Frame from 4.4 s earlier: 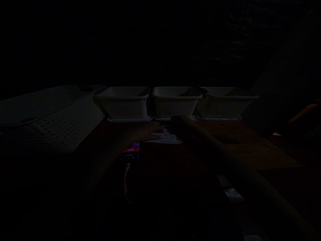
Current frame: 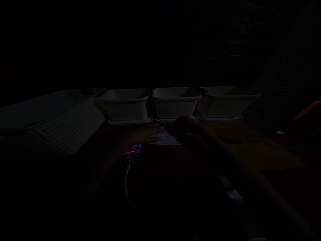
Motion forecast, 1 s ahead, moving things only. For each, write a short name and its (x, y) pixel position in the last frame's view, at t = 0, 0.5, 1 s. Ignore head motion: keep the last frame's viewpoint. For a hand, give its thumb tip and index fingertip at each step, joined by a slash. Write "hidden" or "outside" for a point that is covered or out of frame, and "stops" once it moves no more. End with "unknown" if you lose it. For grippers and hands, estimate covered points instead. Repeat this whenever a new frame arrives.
right hand: (173, 128)/(175, 125) (178, 127)/(178, 130) (183, 126)/(183, 127)

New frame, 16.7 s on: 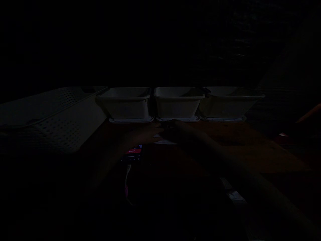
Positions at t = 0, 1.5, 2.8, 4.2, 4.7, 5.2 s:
right hand: (165, 133)/(163, 133) (165, 133)/(163, 133) (165, 133)/(162, 132) (179, 126)/(177, 126) unknown

